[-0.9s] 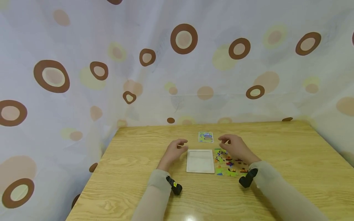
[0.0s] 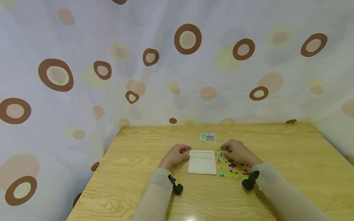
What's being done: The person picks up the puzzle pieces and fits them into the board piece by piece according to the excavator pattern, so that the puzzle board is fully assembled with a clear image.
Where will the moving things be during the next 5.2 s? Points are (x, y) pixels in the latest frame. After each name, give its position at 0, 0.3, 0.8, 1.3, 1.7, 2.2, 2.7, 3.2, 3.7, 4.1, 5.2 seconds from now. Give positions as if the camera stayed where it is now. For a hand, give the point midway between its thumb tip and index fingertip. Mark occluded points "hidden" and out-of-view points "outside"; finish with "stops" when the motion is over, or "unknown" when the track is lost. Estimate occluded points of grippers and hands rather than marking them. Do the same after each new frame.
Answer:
green corner puzzle piece with black spot: (221, 154) (221, 154) (215, 151) (202, 157) (199, 157) (198, 156) (196, 156) stops
right hand: (224, 150) (224, 150) (218, 148) (207, 153) (203, 154) (202, 153) (200, 154) (199, 153) (201, 153) (208, 151) (228, 150)

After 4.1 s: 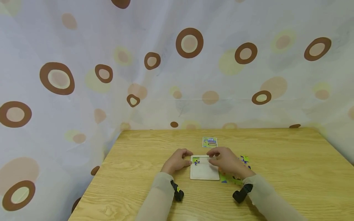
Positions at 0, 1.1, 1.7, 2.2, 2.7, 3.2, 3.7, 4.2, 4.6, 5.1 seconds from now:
puzzle piece with blue cab window: (234, 158) (234, 158) (232, 158) (232, 158) (229, 156) (215, 158) (207, 159) (204, 160) stops
right hand: (210, 155) (230, 155) (234, 155) (234, 154) (231, 153) (219, 156) (210, 157) (206, 158) stops

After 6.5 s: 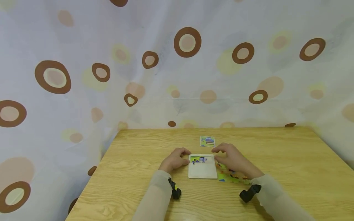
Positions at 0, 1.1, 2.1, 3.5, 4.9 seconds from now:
lime and blue corner puzzle piece: (242, 157) (242, 157) (242, 158) (219, 154) (209, 159)
right hand: (215, 153) (240, 151) (244, 156) (221, 153) (210, 157)

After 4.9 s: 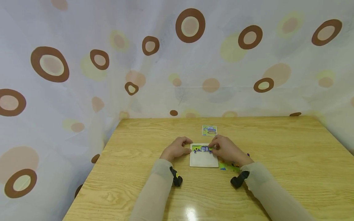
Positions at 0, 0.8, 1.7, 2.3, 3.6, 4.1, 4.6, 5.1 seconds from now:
green and orange edge puzzle piece: (223, 155) (223, 155) (223, 155) (223, 155) (207, 153) (199, 154) (197, 155) (196, 154)
right hand: (212, 147) (216, 142) (226, 149) (224, 153) (209, 151) (201, 154) stops

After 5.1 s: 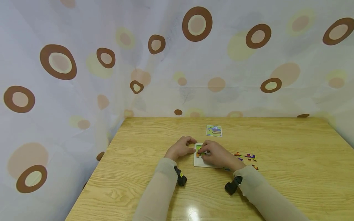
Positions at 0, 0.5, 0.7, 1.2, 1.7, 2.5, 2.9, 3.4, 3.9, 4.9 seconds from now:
right hand: (203, 153) (202, 153) (202, 151) (202, 150) (202, 150) (203, 154) (204, 154) (207, 154) (212, 152) (235, 148)

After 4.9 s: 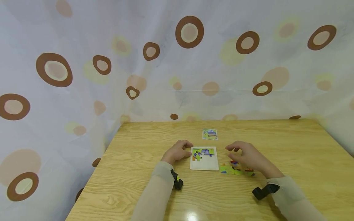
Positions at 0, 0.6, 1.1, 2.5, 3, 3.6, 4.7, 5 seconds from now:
red, orange and purple puzzle piece: (234, 162) (234, 161) (234, 161) (211, 157) (205, 157) stops
right hand: (229, 150) (235, 155) (235, 158) (213, 156) (208, 156) (207, 155) stops

